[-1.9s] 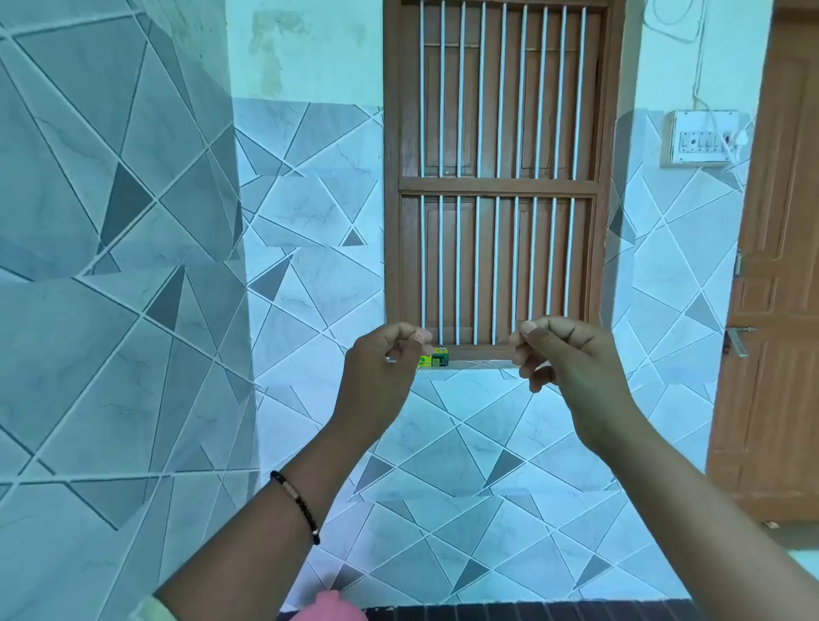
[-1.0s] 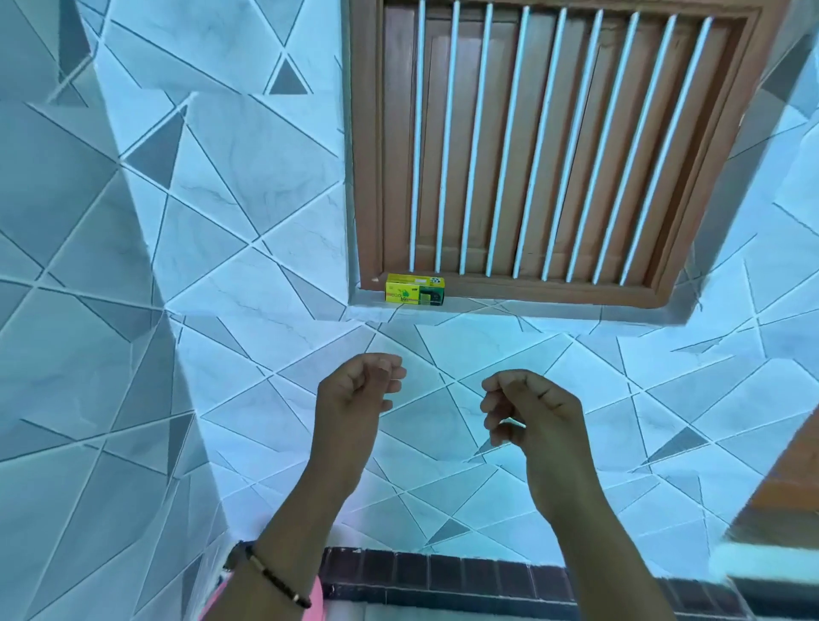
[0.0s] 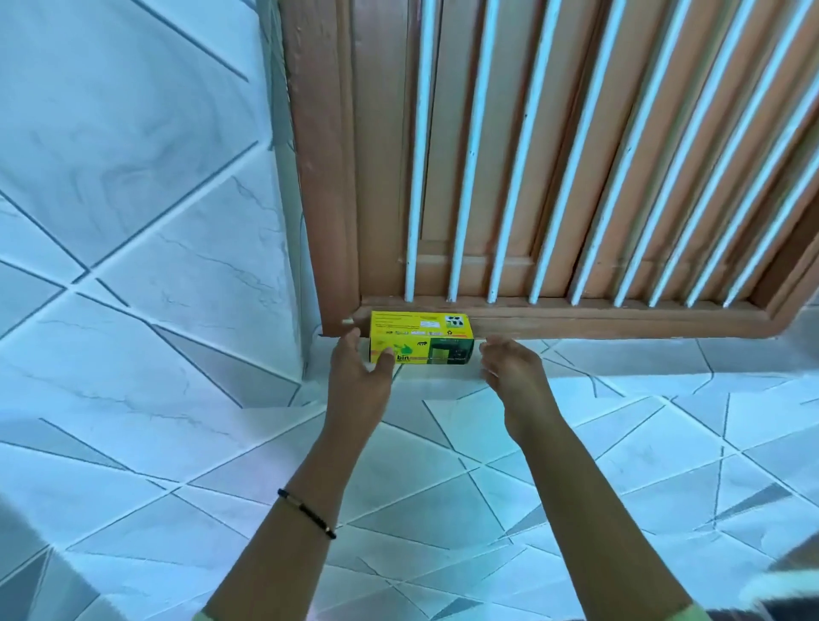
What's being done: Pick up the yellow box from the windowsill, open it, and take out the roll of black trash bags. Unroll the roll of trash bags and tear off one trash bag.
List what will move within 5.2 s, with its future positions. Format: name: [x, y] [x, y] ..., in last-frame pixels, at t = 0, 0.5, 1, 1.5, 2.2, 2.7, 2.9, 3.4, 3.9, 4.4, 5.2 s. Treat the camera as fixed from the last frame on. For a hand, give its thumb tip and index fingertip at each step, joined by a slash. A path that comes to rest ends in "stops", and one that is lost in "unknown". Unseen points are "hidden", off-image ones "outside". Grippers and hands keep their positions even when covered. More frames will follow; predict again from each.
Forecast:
yellow cardboard box: [421, 338] [459, 365] [516, 510] outside outside [491, 600] [517, 578] [453, 486] [400, 341] [403, 339] [429, 371]
roll of black trash bags: hidden hidden hidden hidden hidden hidden hidden [584, 563] [618, 551] [611, 550] [565, 614]
left hand: [392, 347]/[372, 333] [424, 398]/[412, 361] [516, 525]/[452, 471] outside/[513, 595] outside/[409, 576] [474, 593]/[399, 538] [520, 587]/[437, 518] [454, 484]/[366, 428] [403, 331]/[344, 328] [405, 322]/[325, 330] [550, 605]/[547, 588]
right hand: [479, 347]/[477, 347] [497, 362]/[505, 364] [579, 544]/[597, 536] outside outside outside/[581, 596] outside/[552, 569] [614, 609]/[603, 560] outside/[630, 547] outside/[620, 547] outside/[586, 586]

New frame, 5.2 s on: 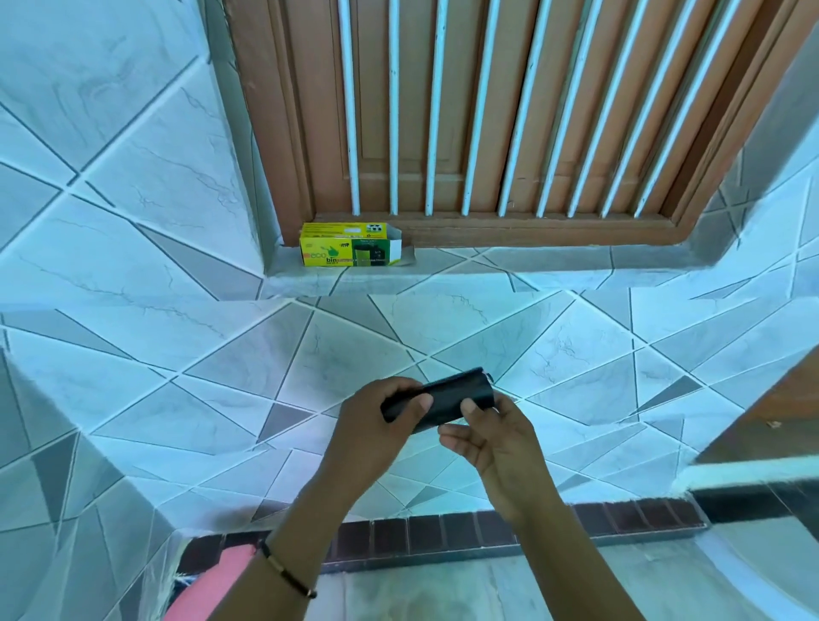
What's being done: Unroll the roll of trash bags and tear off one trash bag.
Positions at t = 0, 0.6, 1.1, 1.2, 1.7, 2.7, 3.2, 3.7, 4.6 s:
roll of black trash bags: [438, 401] [450, 454] [449, 466] [452, 465] [505, 464] [497, 482] [491, 468] [498, 471] [496, 460]
single black trash bag: hidden [402, 434] [391, 456] [394, 452] [392, 458] [405, 481] [383, 519] [432, 476] [423, 518]
left hand: [426, 394]/[429, 389] [378, 411]/[396, 427] [382, 420]/[396, 439] [394, 430]/[396, 439] [331, 411]/[336, 417] [389, 402]/[391, 409] [411, 406]/[416, 408] [403, 412]/[399, 424] [429, 401]/[422, 425]
right hand: [460, 403]/[459, 391] [419, 435]/[414, 420] [429, 443]/[414, 429] [430, 441]/[415, 429] [474, 441]/[458, 426] [468, 457]/[444, 447] [459, 460]/[433, 447] [484, 442]/[436, 433] [478, 434]/[429, 424]

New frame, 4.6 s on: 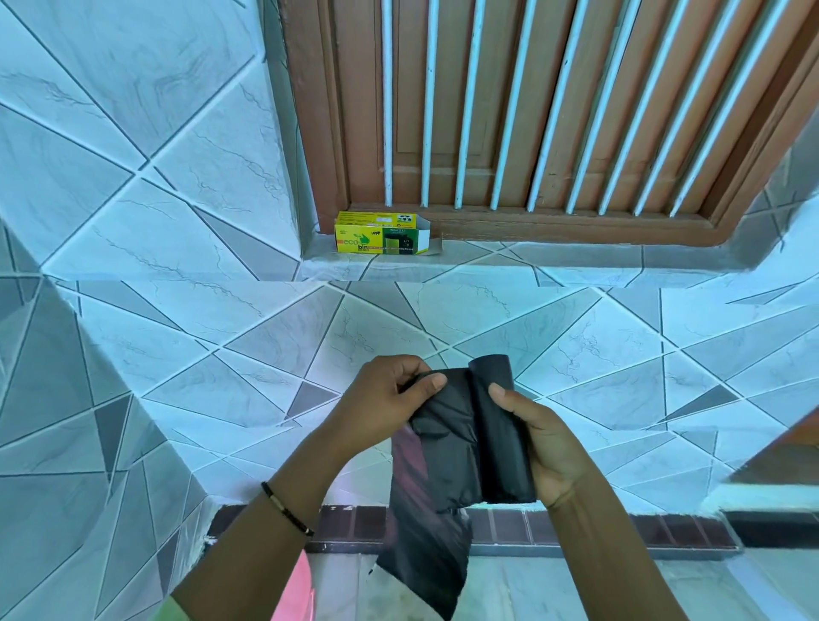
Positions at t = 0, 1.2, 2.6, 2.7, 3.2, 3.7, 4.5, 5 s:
roll of black trash bags: [503, 429] [514, 441] [509, 435] [509, 433] [507, 428] [495, 433] [491, 445] [513, 451]
single black trash bag: [433, 480] [420, 489] [421, 489] [424, 494] [424, 502] [447, 465] [373, 557] [415, 542]
left hand: [444, 376]/[437, 397] [443, 391]/[442, 403] [458, 448]/[461, 437] [458, 435]/[462, 428] [449, 408]/[456, 417] [440, 429]/[453, 412] [445, 466]/[467, 477] [471, 449]/[471, 465]
right hand: [486, 401]/[443, 395] [479, 404]/[460, 410] [466, 404]/[470, 404] [469, 401]/[472, 402] [466, 393]/[472, 396] [460, 405]/[470, 405] [454, 427]/[474, 427] [463, 416]/[467, 424]

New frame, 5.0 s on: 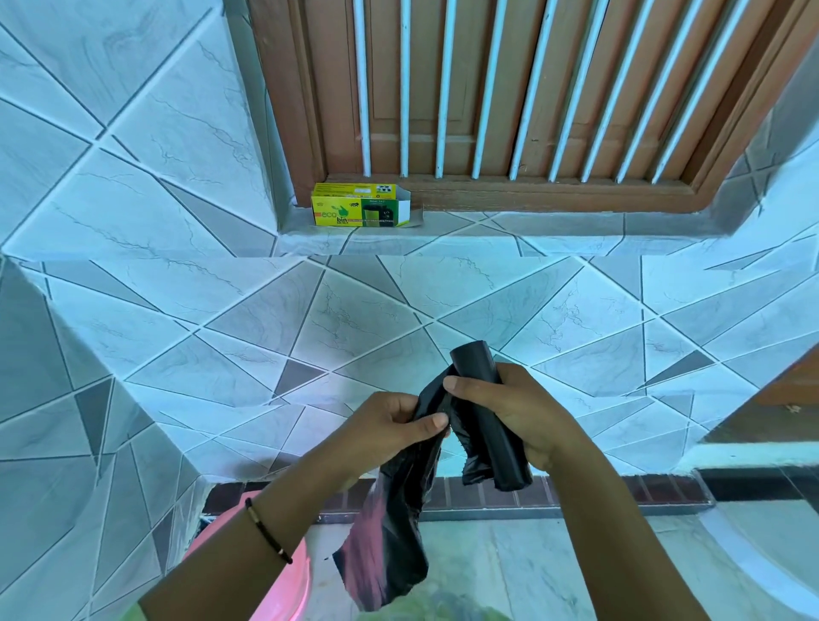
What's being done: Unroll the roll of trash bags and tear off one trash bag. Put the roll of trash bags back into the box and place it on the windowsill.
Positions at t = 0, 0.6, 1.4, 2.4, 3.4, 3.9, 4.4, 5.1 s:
yellow cardboard box: [360, 205] [360, 205] [360, 205] [369, 200] [361, 334] [390, 345] [391, 353] [403, 359]
roll of black trash bags: [491, 416] [499, 417] [500, 365] [481, 287] [447, 329] [458, 321] [427, 341] hidden
single black trash bag: [397, 506] [364, 490] [341, 417] [332, 310] [343, 432] [381, 446] [379, 468] [360, 484]
left hand: [451, 416]/[452, 431] [425, 399]/[402, 417] [382, 319]/[374, 362] [371, 236]/[362, 196] [386, 370]/[373, 321] [419, 384]/[402, 335] [423, 391]/[399, 342] [426, 392]/[425, 309]
right hand: [442, 384]/[447, 392] [444, 394]/[458, 392] [508, 312]/[477, 325] [477, 295]/[502, 266] [442, 351]/[447, 311] [442, 336]/[461, 283] [445, 332]/[505, 273] [445, 336]/[441, 301]

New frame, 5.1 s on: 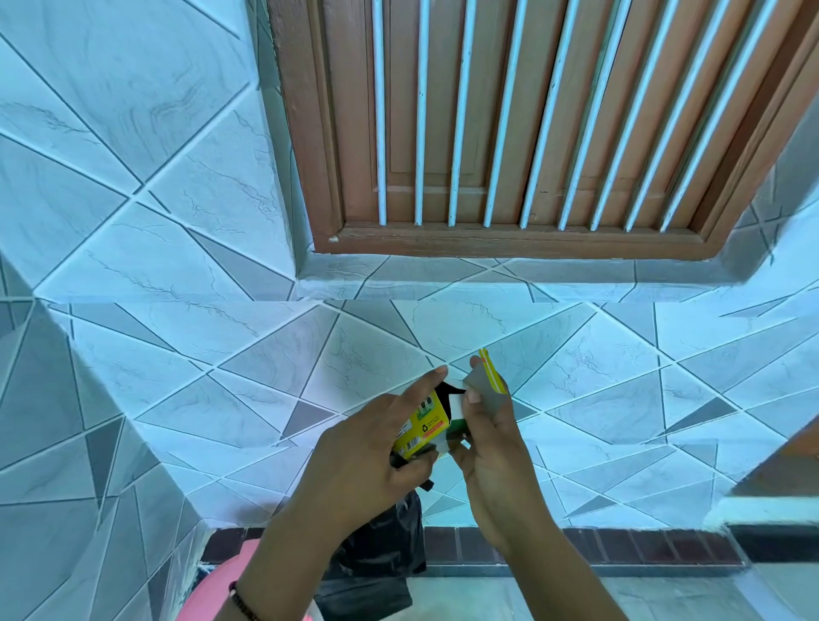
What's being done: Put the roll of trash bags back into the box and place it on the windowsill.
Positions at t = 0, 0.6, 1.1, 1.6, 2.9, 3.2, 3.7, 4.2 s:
yellow cardboard box: [425, 423] [421, 431] [433, 424] [432, 435] [401, 254] stops
single black trash bag: [376, 551] [374, 555] [385, 547] [386, 561] [360, 396] [344, 370] [357, 340] [375, 356]
left hand: [443, 448]/[444, 366] [436, 451]/[433, 377] [450, 451]/[437, 369] [449, 460]/[443, 372] [383, 261]/[369, 248] [376, 259]/[364, 245] [372, 255]/[360, 247] [355, 290]/[344, 275]
right hand: [464, 394]/[458, 354] [448, 393]/[453, 347] [449, 400]/[439, 364] [438, 419]/[433, 363] [422, 271]/[432, 245] [412, 265]/[427, 252] [414, 262]/[444, 256] [392, 347]/[403, 350]

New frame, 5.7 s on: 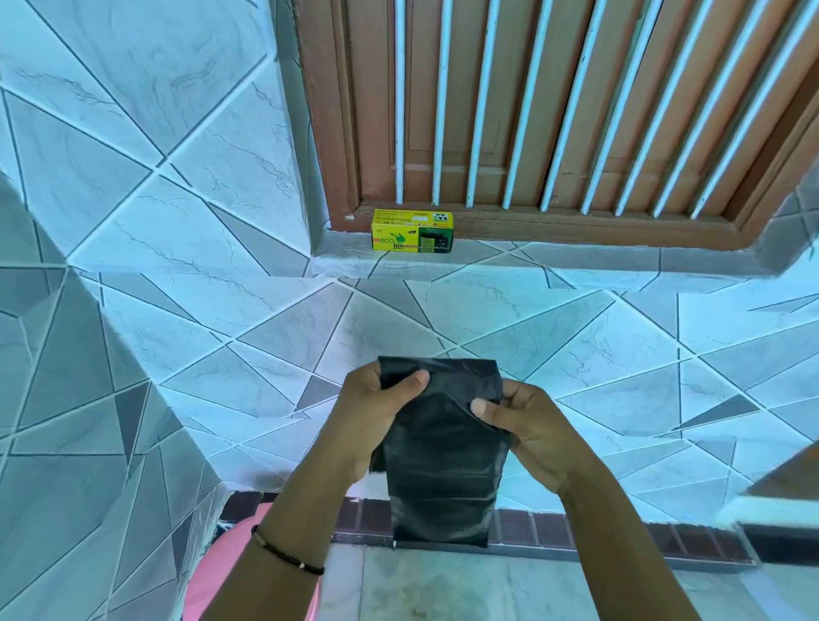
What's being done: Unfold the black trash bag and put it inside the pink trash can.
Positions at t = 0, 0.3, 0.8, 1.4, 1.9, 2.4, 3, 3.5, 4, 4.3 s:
single black trash bag: [440, 448] [443, 440] [430, 416] [436, 430] [442, 444] [450, 465] [456, 464] [430, 471] [413, 475] [418, 475]
left hand: [426, 371]/[431, 366] [430, 379]/[431, 367] [413, 351]/[422, 351] [431, 380]/[432, 375] [421, 393]/[428, 395] [415, 392]/[414, 399] [417, 418]/[428, 424] [417, 418]/[431, 421] [428, 423]/[413, 437] [417, 421]/[396, 437]
right hand: [474, 412]/[456, 390] [466, 394]/[458, 385] [460, 393]/[447, 380] [464, 386]/[459, 383] [479, 393]/[469, 391] [460, 405]/[458, 418] [475, 387]/[446, 403] [440, 435]/[433, 420] [428, 438]/[421, 427] [444, 423]/[451, 433]

